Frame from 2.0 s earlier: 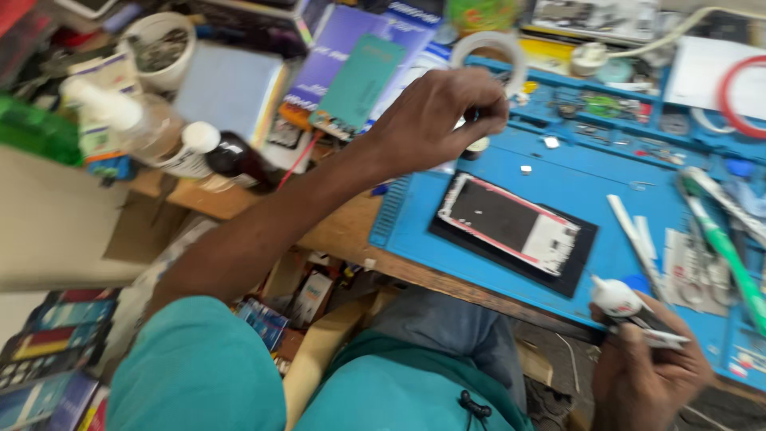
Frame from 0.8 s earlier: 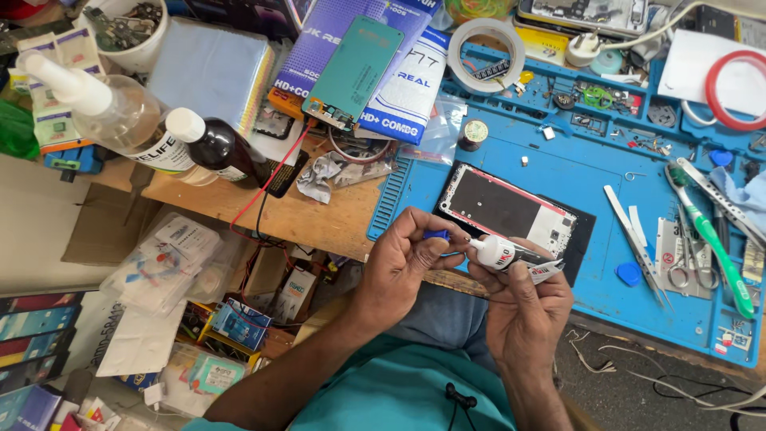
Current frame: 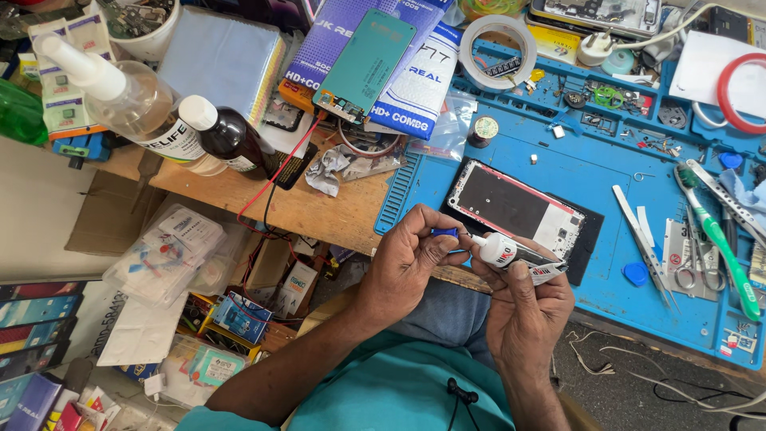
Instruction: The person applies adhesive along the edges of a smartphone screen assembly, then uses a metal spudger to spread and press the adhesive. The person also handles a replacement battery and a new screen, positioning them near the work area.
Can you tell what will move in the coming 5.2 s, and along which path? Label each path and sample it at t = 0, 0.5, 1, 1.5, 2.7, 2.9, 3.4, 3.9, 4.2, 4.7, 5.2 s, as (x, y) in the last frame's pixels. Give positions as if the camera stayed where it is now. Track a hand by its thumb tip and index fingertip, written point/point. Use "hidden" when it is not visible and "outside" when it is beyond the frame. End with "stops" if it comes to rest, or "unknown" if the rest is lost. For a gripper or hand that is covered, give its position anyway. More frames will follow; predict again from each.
white and black glue tube: (518, 256) (526, 267) (500, 264) (369, 182) (391, 182) stops
blue glue cap: (444, 232) (442, 239) (448, 252) (330, 180) (331, 189) stops
crumpled grey rag: (326, 171) (326, 171) (326, 171) (326, 171) hidden hidden (440, 287) (728, 405) outside stops
green toothbrush: (718, 239) (718, 239) (718, 239) (718, 239) (718, 239) (718, 239) (718, 239) (718, 239) (718, 239) (718, 239) (714, 221)
silver tweezers: (644, 243) (644, 243) (644, 243) (644, 243) (644, 243) (644, 243) (644, 243) (644, 243) (644, 243) (667, 255) (666, 260)
left hand: (451, 239)/(458, 232) (451, 247)/(451, 236) (458, 286)/(465, 225) (334, 172)/(330, 131) (377, 307)/(420, 288) (344, 296)/(389, 261) (352, 298)/(374, 183) (389, 194)/(363, 96) (443, 222)/(486, 143) (447, 234)/(480, 150) (428, 243)/(444, 180)
right hand: (520, 264)/(511, 242) (517, 274)/(525, 248) (491, 267)/(490, 245) (524, 267)/(545, 238) (416, 331)/(407, 275) (368, 370)/(378, 291) (486, 295)/(476, 272) outside (660, 285)/(672, 260) (698, 285)/(704, 267) (683, 281)/(677, 261)

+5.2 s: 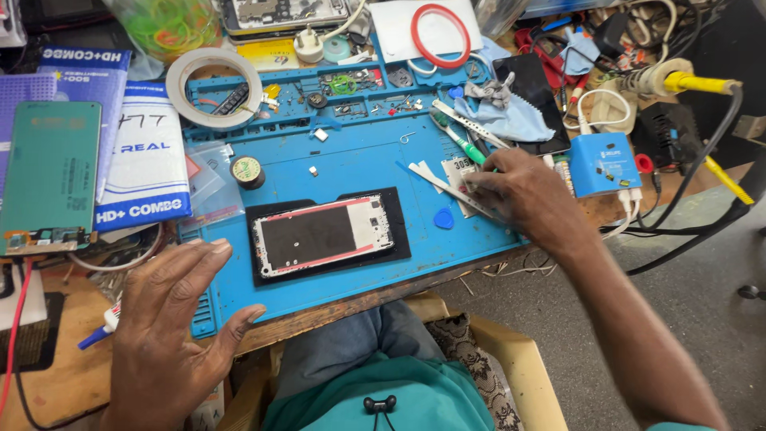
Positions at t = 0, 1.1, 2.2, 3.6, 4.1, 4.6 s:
white and black phone frame: (323, 235) (323, 235) (323, 235) (330, 235) (339, 240) (343, 243)
small dark blade tool: hidden hidden (506, 212) (429, 207) (397, 190) (393, 197)
left hand: (259, 310)/(227, 246) (241, 334)/(205, 283) (281, 332)/(257, 278) (293, 296)/(241, 192) (310, 308)/(248, 217) (314, 314)/(251, 225)
right hand: (482, 195)/(470, 183) (493, 202)/(481, 182) (498, 207)/(510, 204) (434, 214)/(436, 204) (401, 192)/(395, 180) (402, 198)/(395, 188)

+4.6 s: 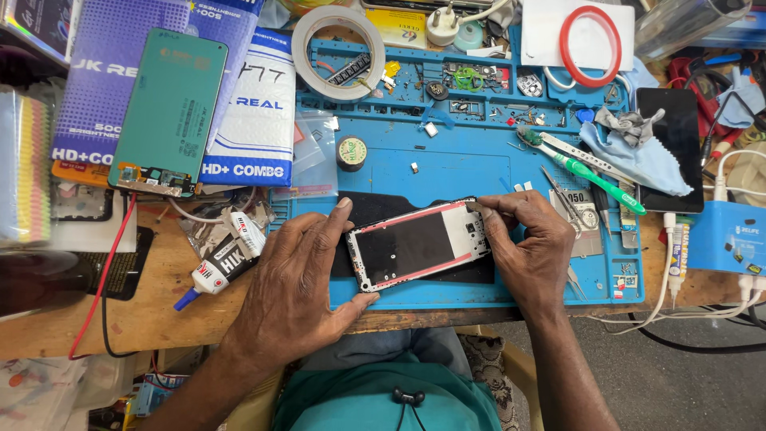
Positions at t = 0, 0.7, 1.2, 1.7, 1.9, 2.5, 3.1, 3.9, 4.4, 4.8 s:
white and black phone frame: (419, 244) (402, 243) (388, 216) (427, 238) stops
small dark blade tool: (479, 207) (470, 193) (463, 181) (490, 195) (489, 194) (481, 198) (463, 210) stops
left hand: (371, 306)/(339, 204) (355, 282)/(332, 193) (355, 212)/(366, 172) (418, 241)/(434, 205) (424, 241)/(437, 207) (424, 236)/(443, 204) (363, 200)/(365, 167) (423, 274)/(414, 222) stops
right hand: (488, 211)/(485, 199) (474, 210)/(472, 193) (461, 194)/(464, 179) (494, 203)/(494, 192) (495, 203)/(502, 193) (487, 207)/(494, 198) (474, 215)/(469, 204) stops

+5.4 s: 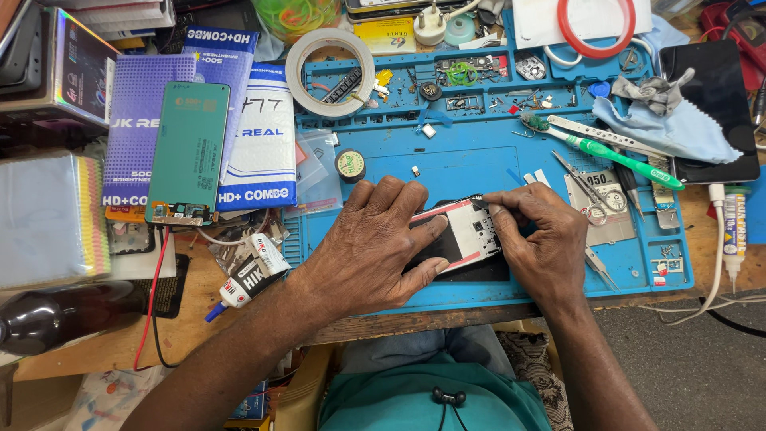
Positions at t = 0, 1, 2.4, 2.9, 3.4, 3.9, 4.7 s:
thin red tape liner strip: (427, 214) (427, 214) (427, 214) (427, 214) (427, 214) (447, 213) (450, 215)
left hand: (446, 276)/(433, 225) (447, 275)/(433, 224) (447, 277)/(434, 223) (446, 275)/(434, 224) (446, 274)/(434, 222) (429, 216)/(429, 210) (436, 204)/(427, 199)
right hand: (495, 208)/(489, 198) (498, 210)/(491, 201) (499, 210)/(491, 201) (499, 210)/(491, 201) (491, 209)/(484, 199) (484, 209)/(477, 199) (478, 206)/(473, 193)

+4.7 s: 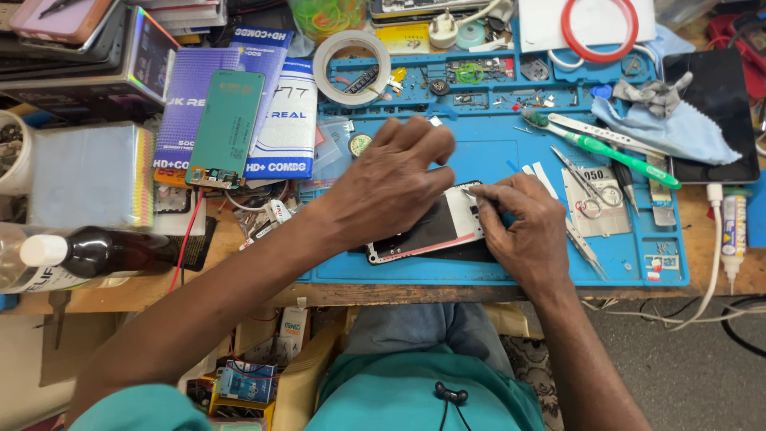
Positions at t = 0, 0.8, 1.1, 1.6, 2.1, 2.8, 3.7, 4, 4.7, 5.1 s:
small dark blade tool: (474, 193) (532, 219) (509, 235) (501, 232) stops
left hand: (439, 190)/(431, 185) (189, 274)/(172, 202) (357, 289)/(322, 198) (383, 282)/(342, 192) (385, 283)/(344, 193) (386, 281)/(345, 191) (385, 282)/(344, 193) stops
right hand: (482, 199)/(477, 186) (539, 225)/(546, 208) (527, 236)/(522, 228) (518, 229)/(508, 225) stops

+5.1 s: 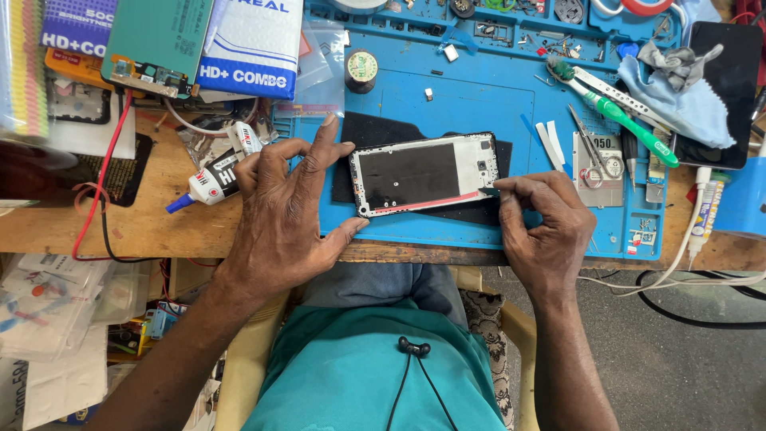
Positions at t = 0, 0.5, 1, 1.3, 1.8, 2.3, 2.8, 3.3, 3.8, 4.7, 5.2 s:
small dark blade tool: (491, 192) (491, 195) (491, 195) (490, 194) (490, 195) (489, 195) (509, 195) (524, 188) (524, 189) hidden hidden
left hand: (362, 230)/(326, 119) (363, 231)/(325, 121) (363, 231)/(325, 120) (362, 231)/(324, 118) (363, 230)/(323, 120) (363, 230)/(323, 121) (373, 231)/(362, 141) (462, 188)/(472, 183) (435, 182)/(456, 179) (223, 116)/(223, 88) (331, 196)/(329, 182)
right hand: (506, 190)/(500, 183) (508, 195)/(501, 187) (509, 196)/(502, 188) (508, 194)/(501, 187) (506, 194)/(499, 188) (504, 194)/(496, 188) (526, 195)/(522, 189) (539, 189)/(534, 190) (539, 189)/(537, 185) (460, 212)/(459, 110) (462, 220)/(478, 138)

